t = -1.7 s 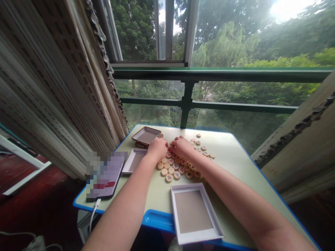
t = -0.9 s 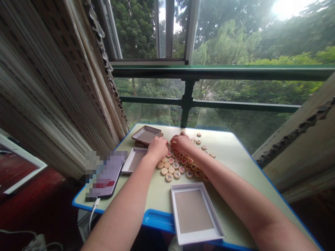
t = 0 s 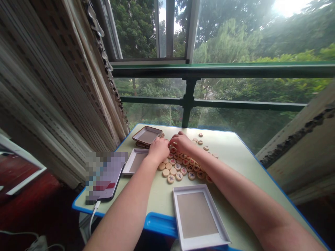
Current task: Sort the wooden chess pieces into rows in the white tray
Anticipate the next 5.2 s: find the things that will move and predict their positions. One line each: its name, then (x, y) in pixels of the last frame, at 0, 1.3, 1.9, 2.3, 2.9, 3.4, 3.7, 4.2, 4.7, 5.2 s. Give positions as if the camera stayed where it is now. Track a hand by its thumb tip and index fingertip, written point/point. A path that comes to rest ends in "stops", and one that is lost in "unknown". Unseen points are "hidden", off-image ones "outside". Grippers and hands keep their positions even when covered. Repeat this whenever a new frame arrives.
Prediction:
left hand: (166, 146)/(168, 146) (169, 148)/(173, 146) (169, 148)/(174, 147) (170, 148)/(174, 147) (171, 150)/(177, 148) (169, 147)/(173, 148) (169, 148)/(174, 147) (168, 146)/(173, 146) (168, 147)/(173, 145) (170, 148)/(176, 147)
right hand: (173, 145)/(169, 145) (181, 147)/(176, 144) (176, 145)/(173, 145) (178, 146)/(174, 145) (189, 150)/(191, 146) (176, 143)/(177, 140) (176, 145)/(176, 143) (177, 145)/(174, 145) (178, 143)/(174, 144) (185, 140)/(182, 138)

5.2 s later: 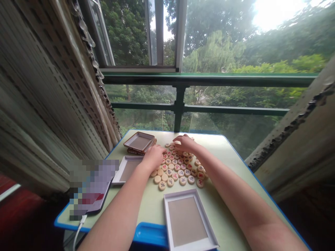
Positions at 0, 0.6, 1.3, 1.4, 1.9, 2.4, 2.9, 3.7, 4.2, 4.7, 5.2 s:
right hand: (176, 145)/(174, 142) (179, 143)/(175, 139) (179, 145)/(178, 144) (179, 146)/(179, 144) (182, 146)/(179, 145) (185, 147)/(183, 144) (188, 153)/(184, 150) (189, 152)/(184, 147) (190, 152)/(186, 148) (188, 153)/(185, 150) (185, 151)/(183, 148)

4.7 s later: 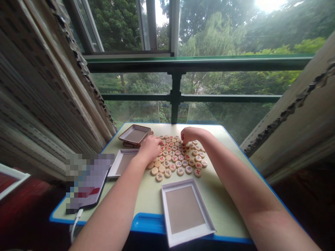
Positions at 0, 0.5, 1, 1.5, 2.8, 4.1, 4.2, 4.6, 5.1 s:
round wooden chess piece: hidden hidden hidden hidden hidden (191, 129) (190, 128) (187, 137) hidden
right hand: (185, 144)/(183, 141) (183, 142)/(180, 139) (176, 146)/(177, 142) (178, 145)/(176, 139) (174, 141)/(173, 139) (190, 121)/(183, 120) (190, 125)/(184, 124) (187, 134)/(184, 134) (182, 135)/(181, 133)

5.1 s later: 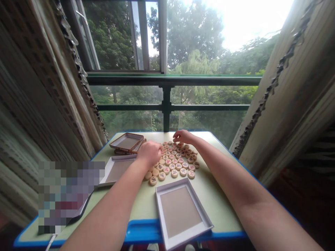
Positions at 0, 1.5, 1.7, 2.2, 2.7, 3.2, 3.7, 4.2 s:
left hand: (159, 149)/(160, 153) (158, 151)/(166, 144) (153, 151)/(161, 147) (163, 161)/(162, 160) (165, 165)/(162, 164) (165, 164)/(162, 162) (161, 162)/(166, 161) (156, 167)/(155, 163)
right hand: (174, 141)/(173, 138) (196, 154)/(192, 152) (196, 152)/(194, 151) (199, 154)/(193, 152) (190, 158)/(184, 155) (186, 183)/(186, 183) (186, 178)/(186, 179) (187, 178)/(184, 179)

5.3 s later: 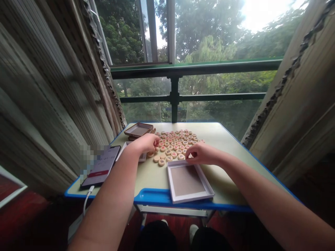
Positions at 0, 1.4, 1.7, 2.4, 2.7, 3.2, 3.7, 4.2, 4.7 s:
left hand: (152, 150)/(157, 148) (154, 149)/(156, 147) (157, 148)/(156, 146) (156, 144)/(158, 144) (153, 145)/(155, 145) (149, 157)/(151, 152) (150, 157)/(151, 153) (151, 153)/(151, 152) (167, 159)/(165, 156)

